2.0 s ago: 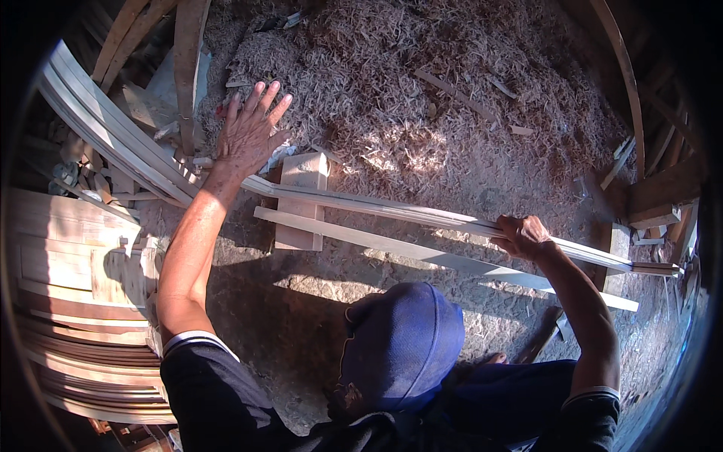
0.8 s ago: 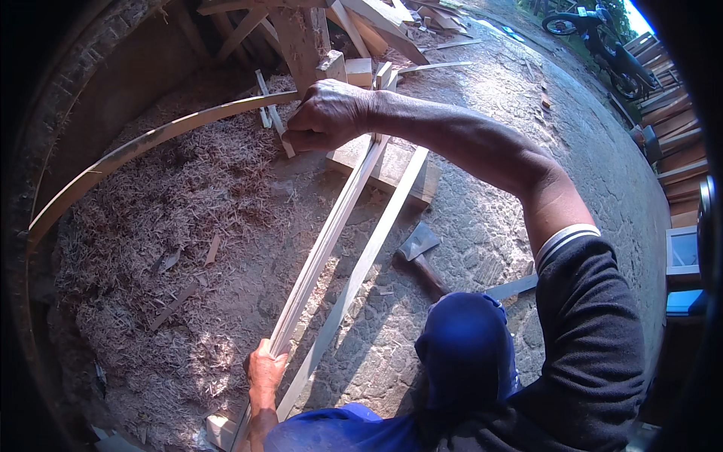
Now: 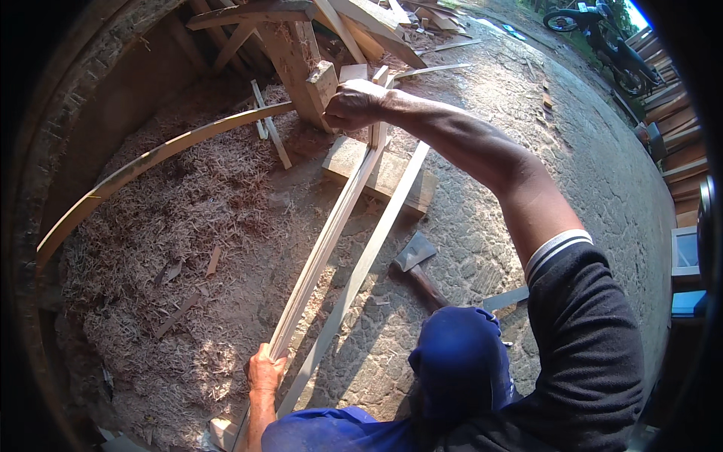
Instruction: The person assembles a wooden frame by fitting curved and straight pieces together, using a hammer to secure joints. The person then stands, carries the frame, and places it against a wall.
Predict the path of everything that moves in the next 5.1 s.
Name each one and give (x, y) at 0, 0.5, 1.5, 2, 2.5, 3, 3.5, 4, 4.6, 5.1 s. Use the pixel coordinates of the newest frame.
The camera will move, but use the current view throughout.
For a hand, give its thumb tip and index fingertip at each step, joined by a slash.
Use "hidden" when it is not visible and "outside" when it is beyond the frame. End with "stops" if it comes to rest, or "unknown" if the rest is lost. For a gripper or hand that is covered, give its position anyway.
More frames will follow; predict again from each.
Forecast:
long grooved wooden frame piece: (319, 258) (312, 262) (333, 296) (357, 293) hidden hidden hidden hidden hidden hidden
left hand: (285, 357)/(272, 350) (287, 355)/(266, 342) outside/(318, 432) outside (608, 409)/(587, 410) (656, 268)/(646, 273) unknown
right hand: (324, 132)/(339, 125) (424, 410)/(416, 373) (437, 423)/(448, 406) outside (571, 451)/outside (669, 380)/(664, 378) (657, 387)/(655, 388) unknown

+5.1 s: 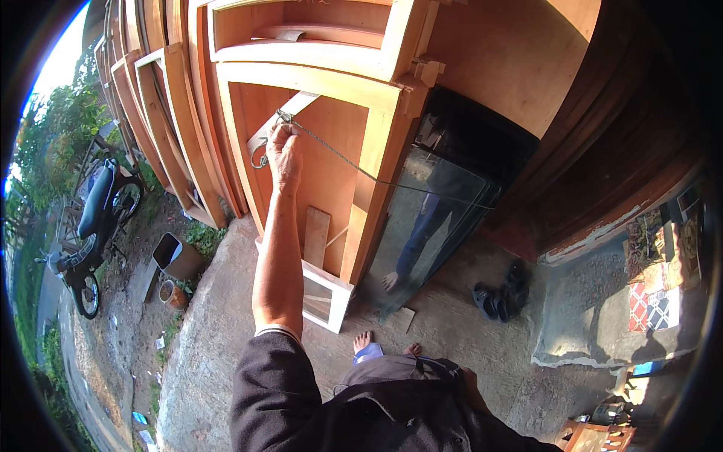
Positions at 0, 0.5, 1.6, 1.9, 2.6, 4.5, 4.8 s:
thin green cord: (352, 165) (360, 170) (357, 170) (346, 165) (343, 160) (480, 295) (486, 272)
left hand: (298, 137)/(300, 133) (294, 125)/(291, 124) (320, 177)/(324, 164) (318, 221)/(332, 198) (280, 112)/(281, 121) (332, 233)/(348, 232) (387, 224)/(392, 221)
right hand: (455, 370)/(453, 372) (455, 359)/(453, 357) (444, 361)/(445, 360) (444, 350)/(444, 349) (410, 259)/(407, 244) (558, 286)/(558, 284) (536, 239)/(537, 239)

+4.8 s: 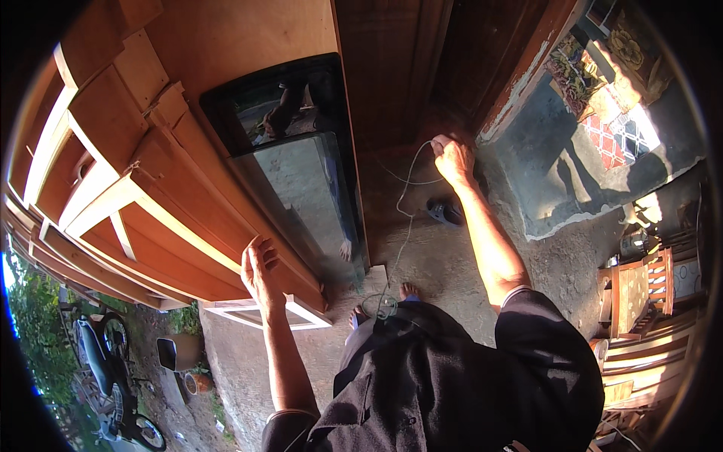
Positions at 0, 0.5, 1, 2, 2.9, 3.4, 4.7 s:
clear glass pane: (307, 203) (307, 203) (299, 211) (304, 224) (327, 240) (298, 331) outside
left hand: (251, 247)/(260, 237) (246, 204)/(244, 196) (259, 190)/(240, 179) (247, 197)/(241, 192) (272, 234)/(278, 229) (238, 421)/(253, 392) outside
right hand: (433, 143)/(435, 141) (371, 146)/(368, 133) (316, 165)/(306, 139) (317, 171)/(317, 149) (366, 200)/(358, 200) (379, 290)/(347, 257) outside

